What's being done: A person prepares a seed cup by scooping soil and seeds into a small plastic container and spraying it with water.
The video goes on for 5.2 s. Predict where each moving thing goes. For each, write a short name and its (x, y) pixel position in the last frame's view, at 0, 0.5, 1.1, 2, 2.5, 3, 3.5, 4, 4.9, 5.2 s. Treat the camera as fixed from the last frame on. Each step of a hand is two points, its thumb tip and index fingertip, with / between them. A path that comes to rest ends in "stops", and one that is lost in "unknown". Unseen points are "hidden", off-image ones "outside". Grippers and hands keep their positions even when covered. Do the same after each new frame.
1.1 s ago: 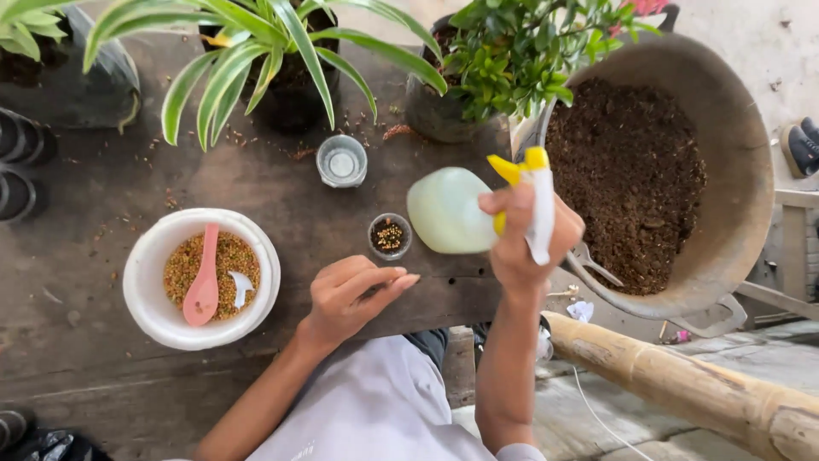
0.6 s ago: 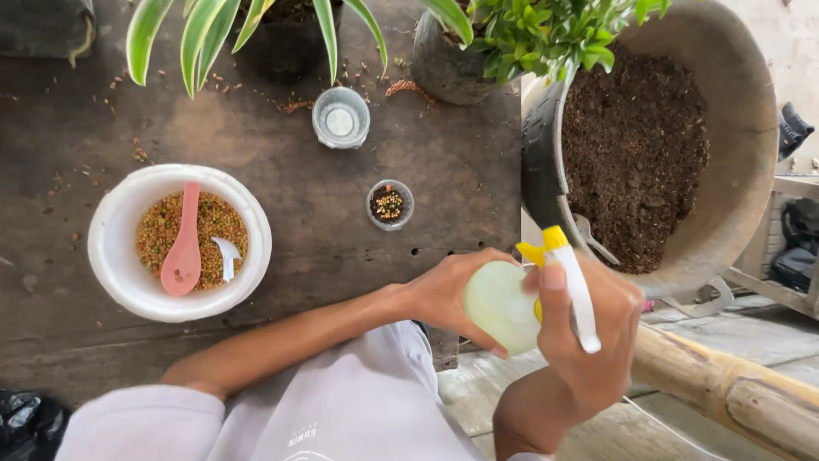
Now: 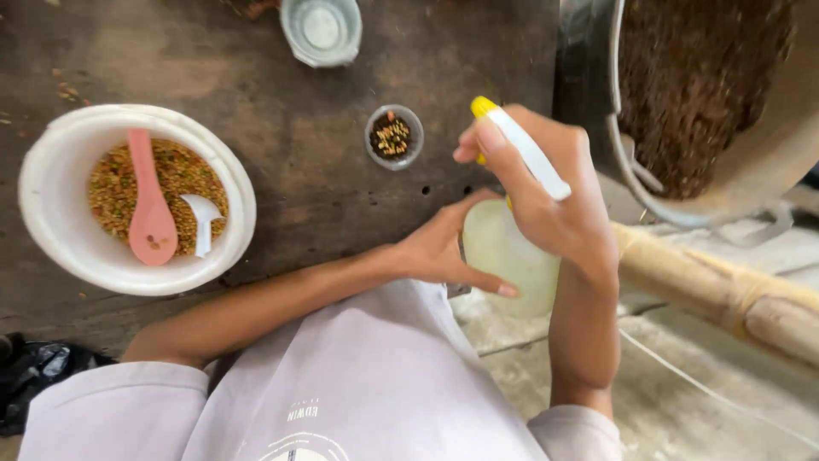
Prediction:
spray bottle with yellow nozzle: (514, 230) (530, 251) (491, 284) (476, 258) (476, 268) (492, 260) (484, 258) (484, 253) (489, 263) (561, 272)
left hand: (507, 290)/(508, 212) (504, 293)/(515, 235) (481, 327)/(506, 276) (484, 306)/(505, 251) (481, 309)/(504, 258) (503, 310)/(532, 243) (498, 302)/(520, 233) (501, 299)/(515, 232) (508, 312)/(513, 258) (533, 326)/(542, 214)
right hand: (484, 129)/(465, 154) (491, 116)/(473, 160) (425, 188)/(435, 218) (406, 165)/(447, 198) (405, 171)/(426, 198) (414, 157)/(425, 194) (404, 155)/(418, 200) (402, 148)/(418, 196) (430, 162)/(429, 187) (639, 226)/(595, 200)

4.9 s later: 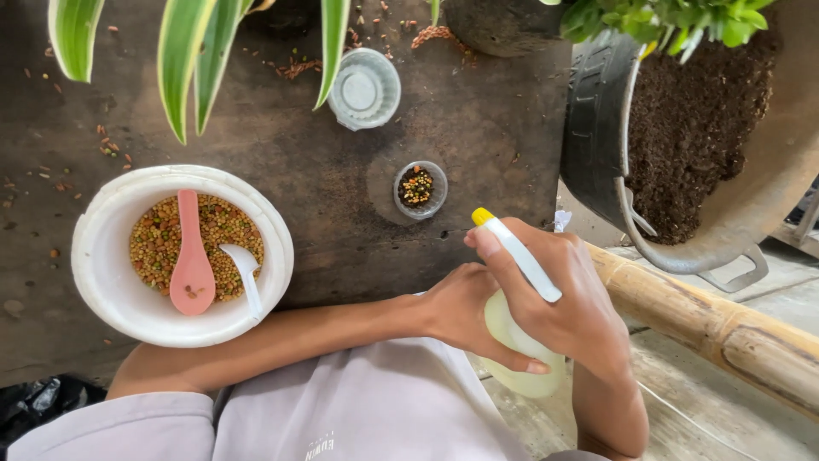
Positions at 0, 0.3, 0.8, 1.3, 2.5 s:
spray bottle with yellow nozzle: (525, 323) (602, 344) (617, 283) (614, 217) (606, 65)
small plastic cup of soil and seeds: (420, 190) (420, 190) (420, 190) (418, 222) (428, 232)
left hand: (541, 367)/(537, 309) (567, 383)/(578, 284) (448, 227)/(423, 190) (444, 238)/(426, 196) (453, 257)/(446, 214)
right hand: (481, 237)/(469, 250) (688, 326)/(635, 284) (691, 317)/(659, 261) (686, 247)/(661, 191) outside

